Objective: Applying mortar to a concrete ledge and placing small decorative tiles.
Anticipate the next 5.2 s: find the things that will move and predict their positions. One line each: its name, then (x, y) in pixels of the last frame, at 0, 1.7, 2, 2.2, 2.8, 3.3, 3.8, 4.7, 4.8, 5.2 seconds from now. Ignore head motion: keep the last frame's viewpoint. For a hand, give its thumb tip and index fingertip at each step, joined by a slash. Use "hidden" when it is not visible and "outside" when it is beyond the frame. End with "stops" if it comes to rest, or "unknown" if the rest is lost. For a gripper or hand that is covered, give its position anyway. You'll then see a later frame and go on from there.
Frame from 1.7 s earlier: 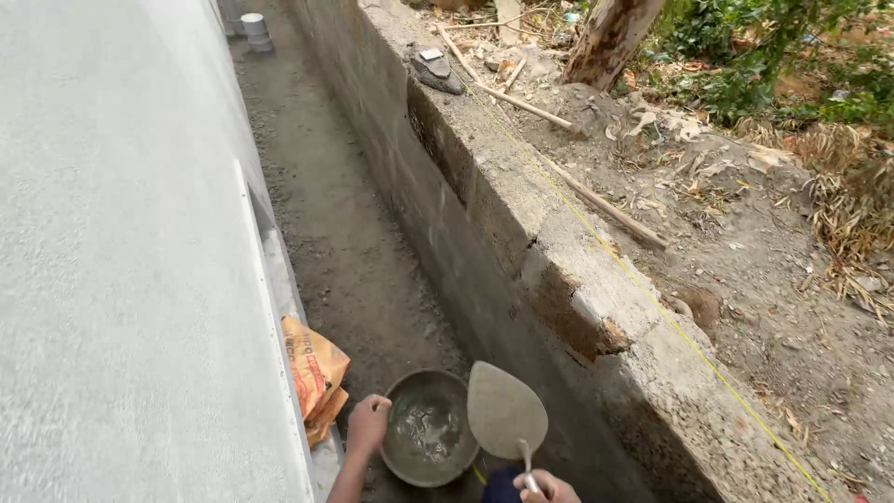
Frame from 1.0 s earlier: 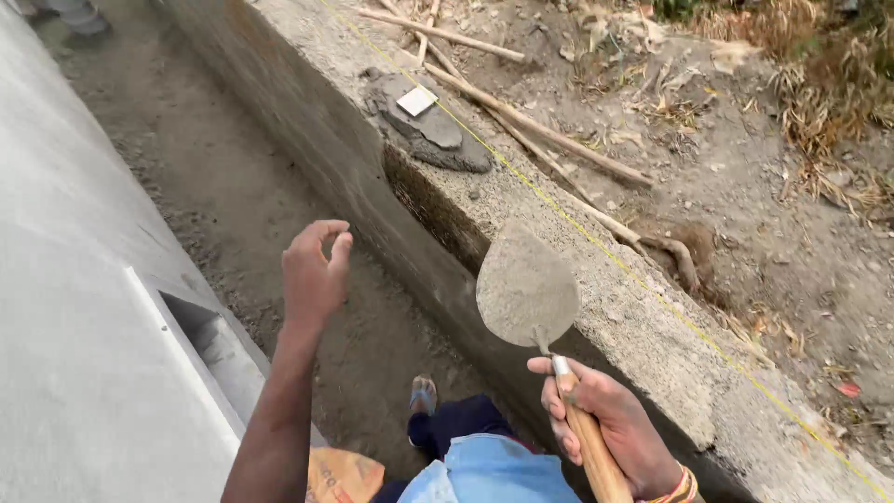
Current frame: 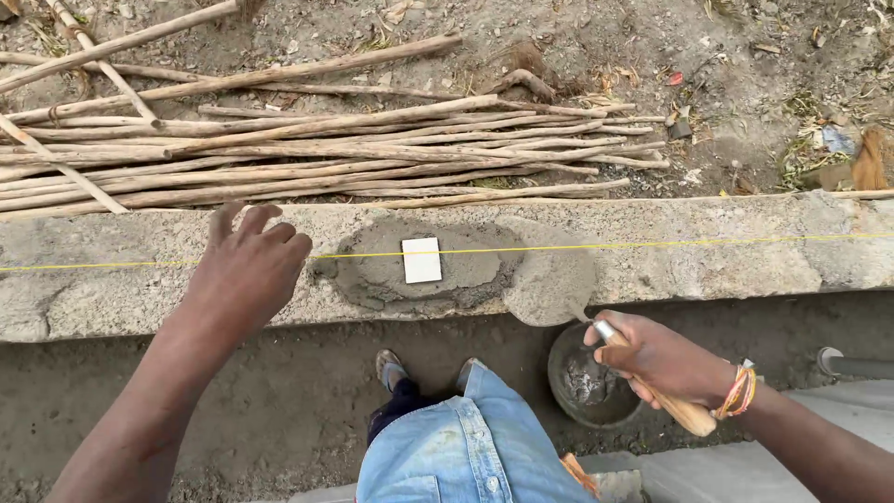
steel trowel with wooden handle: (576, 307) hidden (256, 347) (99, 390) outside outside outside outside outside outside
left hand: (282, 258)/(292, 258) (166, 343)/(165, 335) outside outside outside outside outside outside outside outside

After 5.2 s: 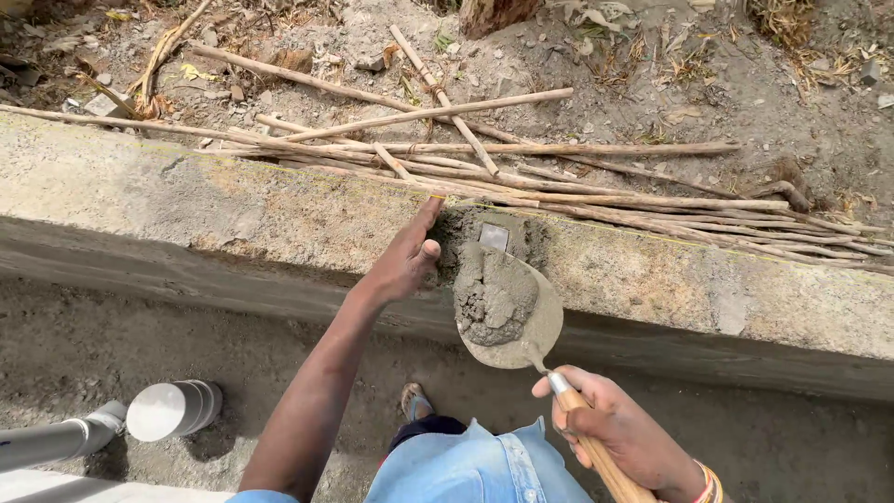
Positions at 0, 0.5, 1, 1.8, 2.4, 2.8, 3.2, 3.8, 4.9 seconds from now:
steel trowel with wooden handle: (528, 347) (474, 288) (427, 314) outside outside outside outside outside outside
left hand: (436, 247)/(435, 190) (412, 207)/(451, 175) (383, 221)/(422, 191) (738, 430)/(740, 473) outside outside outside outside/(889, 447) outside/(866, 441)
right hand: (562, 416)/(540, 392) (465, 335)/(458, 320) (435, 382)/(418, 355) outside outside outside outside outside outside

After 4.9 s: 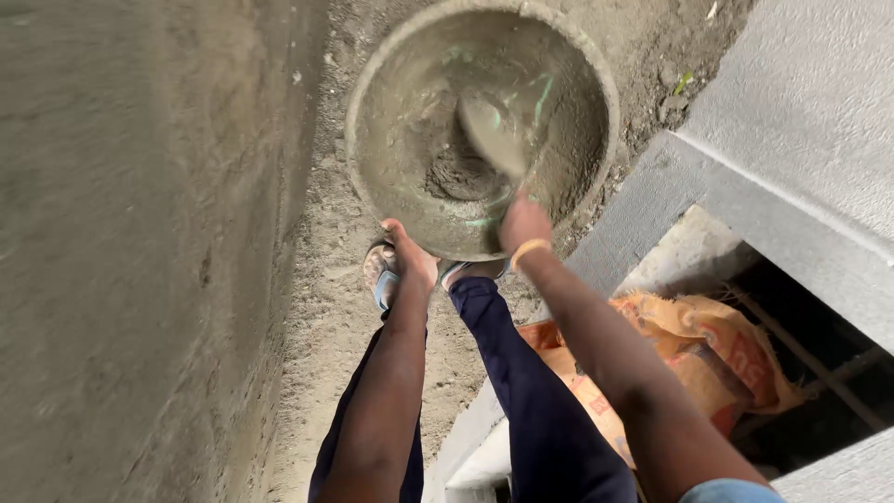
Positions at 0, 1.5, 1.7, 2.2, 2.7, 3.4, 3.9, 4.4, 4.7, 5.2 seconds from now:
steel trowel with wooden handle: (503, 151) (493, 174) (526, 136) (592, 160) (502, 218) (856, 430) hidden hidden hidden hidden
round mortar pan: (482, 129) (504, 117) (498, 134) (525, 140) (544, 139) (495, 153) stops
left hand: (381, 220)/(390, 230) (370, 183)/(379, 180) (363, 195)/(374, 195) (412, 216)/(394, 200) (443, 246)/(422, 219) (484, 397)/(420, 282) unknown
right hand: (516, 211)/(521, 207) (527, 207)/(527, 200) (553, 187)/(556, 179) (601, 196)/(615, 202) (516, 248)/(522, 252) (893, 351)/(859, 371) unknown

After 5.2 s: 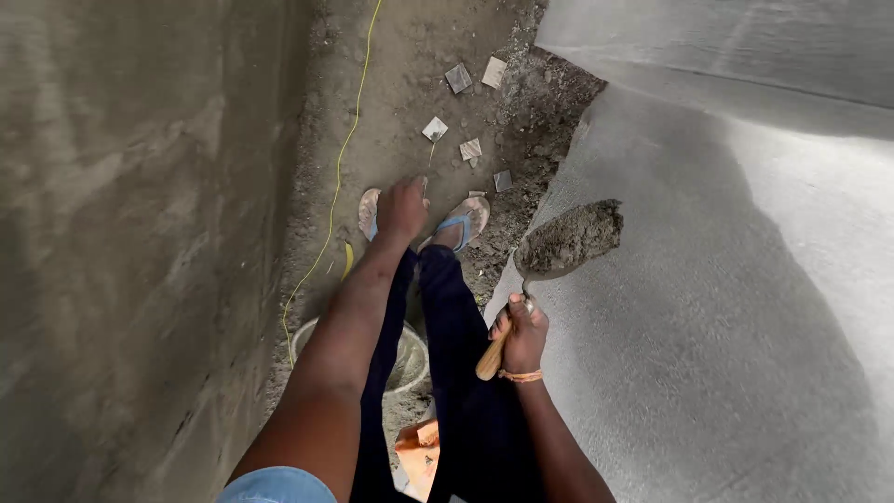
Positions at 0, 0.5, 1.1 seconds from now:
steel trowel with wooden handle: (545, 263) (530, 253) (522, 273)
left hand: (427, 201)/(423, 183) (448, 100)/(450, 82) (491, 95)/(498, 79)
right hand: (517, 296)/(509, 310) (501, 282)/(495, 293) (498, 304)/(493, 312)

